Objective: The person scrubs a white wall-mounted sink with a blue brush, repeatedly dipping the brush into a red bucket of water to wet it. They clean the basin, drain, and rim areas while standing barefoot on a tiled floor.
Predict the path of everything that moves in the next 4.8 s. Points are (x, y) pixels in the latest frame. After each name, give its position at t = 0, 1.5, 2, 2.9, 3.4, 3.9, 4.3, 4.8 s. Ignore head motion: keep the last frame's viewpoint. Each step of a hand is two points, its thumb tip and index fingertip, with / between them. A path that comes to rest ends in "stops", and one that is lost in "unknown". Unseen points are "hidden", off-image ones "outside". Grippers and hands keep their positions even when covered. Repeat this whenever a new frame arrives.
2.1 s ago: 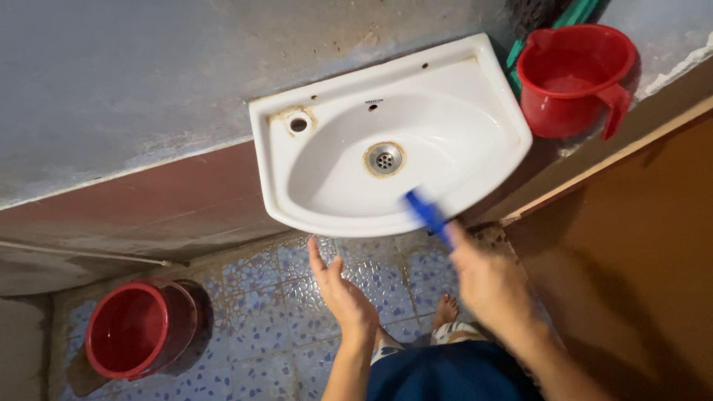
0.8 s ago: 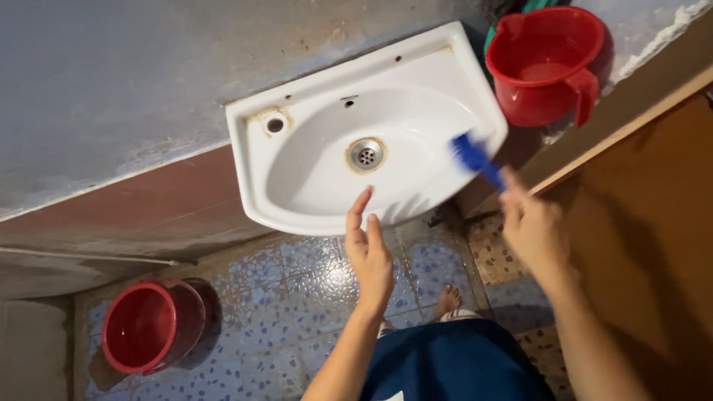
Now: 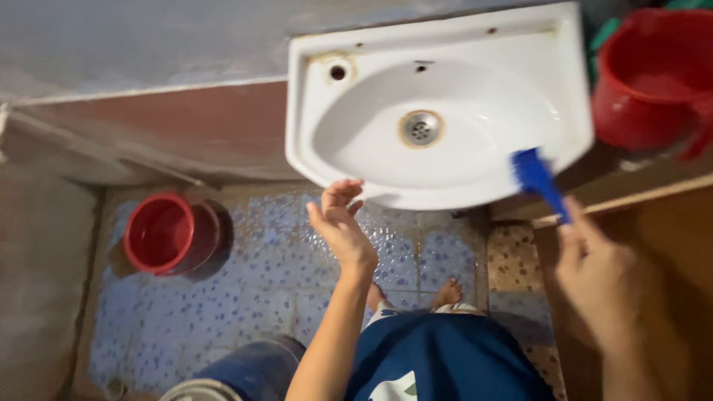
blue scrub brush: (540, 183) (275, 158) (275, 182) (292, 176) (368, 194) (516, 172) (558, 163) (535, 175)
left hand: (309, 206)/(348, 185) (215, 242)/(229, 217) (216, 235)/(233, 214) (256, 224)/(261, 204) (309, 213)/(311, 193) (344, 205)/(346, 182) (398, 219)/(401, 199) (426, 205)/(431, 189)
right hand: (556, 233)/(558, 203) (299, 174)/(300, 157) (301, 198)/(295, 175) (321, 204)/(318, 181) (396, 226)/(395, 200) (532, 216)/(535, 194) (562, 221)/(564, 204) (566, 214)/(569, 188)

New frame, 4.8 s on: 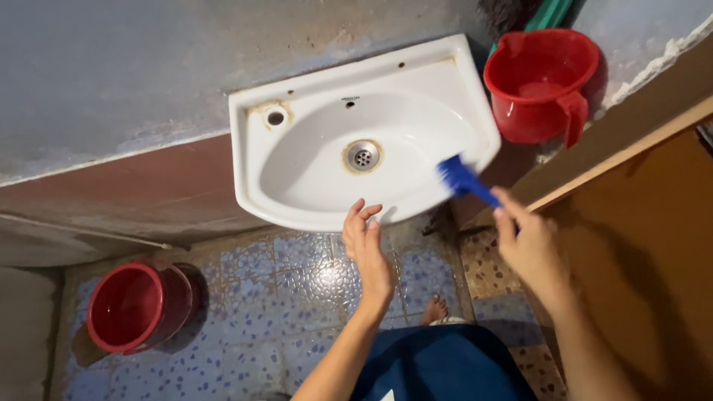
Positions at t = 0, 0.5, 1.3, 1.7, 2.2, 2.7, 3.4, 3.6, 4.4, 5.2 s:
blue scrub brush: (468, 180) (499, 158) (473, 189) (402, 215) (334, 232) (416, 195) (429, 195) (464, 170) (439, 192) (496, 145)
left hand: (375, 224)/(379, 208) (365, 224)/(370, 210) (316, 240)/(327, 221) (288, 253)/(298, 234) (266, 254)/(278, 236) (275, 242)/(285, 225) (323, 224)/(337, 212) (335, 221)/(348, 209) (378, 216)/(381, 205) (376, 221)/(376, 207)
right hand: (500, 210)/(499, 187) (523, 196)/(524, 172) (496, 230)/(493, 201) (430, 252)/(422, 218) (372, 265)/(365, 244) (443, 231)/(444, 207) (469, 217)/(465, 205) (484, 217)/(485, 190) (489, 216)/(484, 190) (510, 195)/(510, 178)

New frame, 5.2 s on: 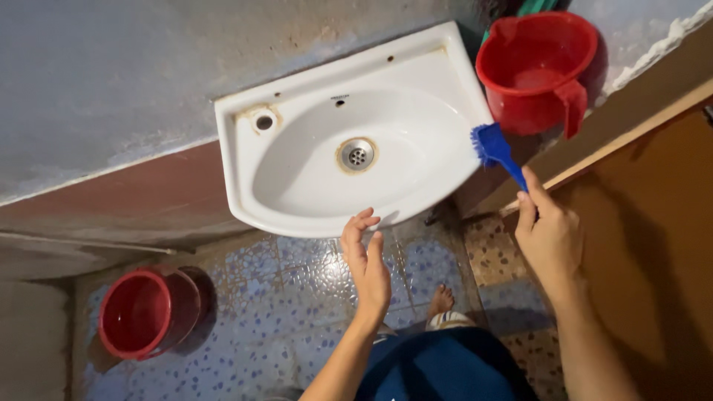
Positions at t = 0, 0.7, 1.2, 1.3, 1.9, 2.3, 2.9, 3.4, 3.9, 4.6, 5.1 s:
blue scrub brush: (500, 154) (482, 176) (458, 191) (497, 163) (430, 212) (386, 227) (235, 217) (195, 198) (170, 139) (194, 199) (219, 171)
left hand: (379, 239)/(379, 225) (374, 241)/(376, 227) (372, 239)/(372, 225) (367, 239)/(369, 226) (319, 261)/(300, 244) (264, 286)/(261, 266) (191, 319)/(196, 300) (185, 299)/(191, 283) (181, 283)/(188, 269) (171, 275)/(184, 259) (147, 275)/(186, 286)
right hand: (518, 206)/(516, 188) (497, 222)/(497, 193) (496, 223)/(491, 196) (508, 213)/(507, 186) (478, 246)/(474, 221) (414, 265)/(409, 238) (264, 231)/(259, 211) (219, 214)/(215, 194) (194, 158)/(190, 144) (220, 209)/(217, 195) (244, 184)/(244, 169)

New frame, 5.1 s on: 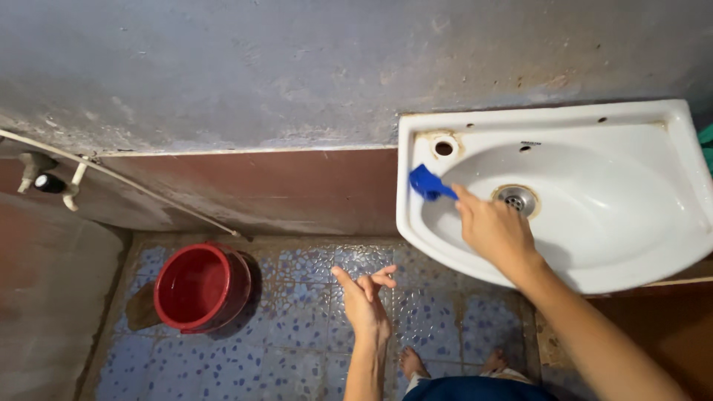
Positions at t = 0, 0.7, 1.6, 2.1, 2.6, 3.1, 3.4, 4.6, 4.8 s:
blue scrub brush: (432, 185) (441, 173) (525, 145) (625, 143) outside outside outside (712, 264) outside
left hand: (331, 272)/(370, 295) (356, 272)/(393, 262) (442, 243)/(472, 242) (526, 240)/(555, 246) (570, 244)/(593, 255) (598, 249)/(619, 259) (605, 257)/(626, 267) (560, 266)/(566, 258) (561, 271)/(567, 259)
right hand: (463, 207)/(457, 189) (463, 193)/(458, 176) (558, 182)/(555, 158) (662, 174)/(662, 156) outside outside outside outside outside

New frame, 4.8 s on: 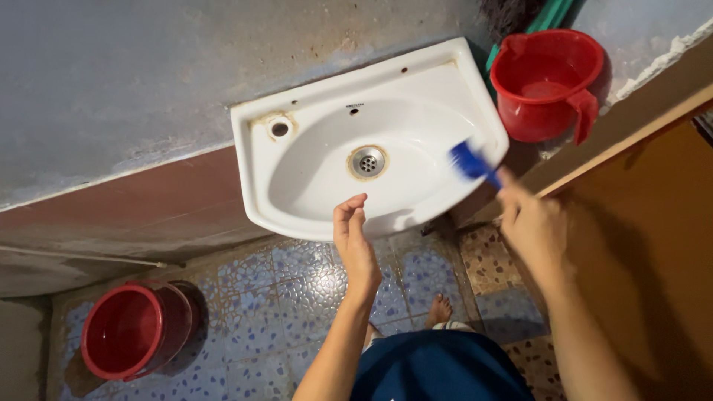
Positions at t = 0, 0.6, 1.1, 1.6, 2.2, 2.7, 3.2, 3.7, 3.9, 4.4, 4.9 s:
blue scrub brush: (477, 166) (447, 200) (497, 172) (513, 170) (418, 223) (426, 209) (379, 209) (278, 206) (229, 163) (187, 112) (186, 150)
left hand: (358, 213)/(363, 201) (308, 246)/(323, 214) (301, 281)/(300, 249) (304, 283)/(305, 252) (318, 268)/(312, 246) (320, 262)/(309, 242) (311, 272)/(300, 256) (250, 257)/(247, 239) (227, 254)/(225, 236) (190, 234)/(200, 217) (180, 181)/(207, 176)
right hand: (505, 193)/(500, 168) (488, 231)/(483, 207) (527, 206)/(525, 179) (543, 210)/(542, 189) (463, 252)/(456, 234) (468, 232)/(459, 206) (421, 222)/(405, 204) (318, 217)/(298, 200) (267, 164)/(248, 153) (201, 119)/(206, 119) (199, 175)/(193, 157)

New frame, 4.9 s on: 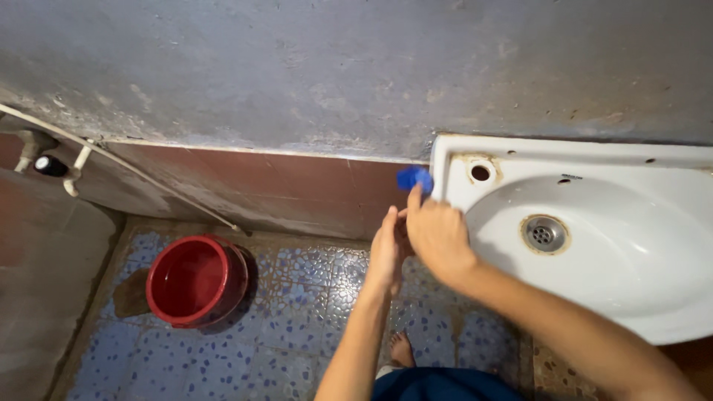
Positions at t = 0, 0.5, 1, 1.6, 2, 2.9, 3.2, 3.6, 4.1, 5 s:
blue scrub brush: (416, 182) (437, 181) (413, 181) (421, 174) (416, 194) (413, 199) (419, 164) (417, 168) (423, 161) (435, 156)
left hand: (395, 211)/(419, 214) (410, 210)/(411, 196) (393, 220)/(388, 206) (397, 204)/(395, 188) (394, 225)/(391, 206) (393, 231)/(391, 212) (403, 202)/(398, 186) (404, 198)/(398, 183) (408, 195)/(403, 178) (417, 197)/(417, 172)
right hand: (419, 214)/(419, 192) (484, 263)/(488, 235) (549, 288)/(549, 265) (545, 271)/(545, 251) (543, 269)/(544, 248) (539, 265)/(541, 243) stops

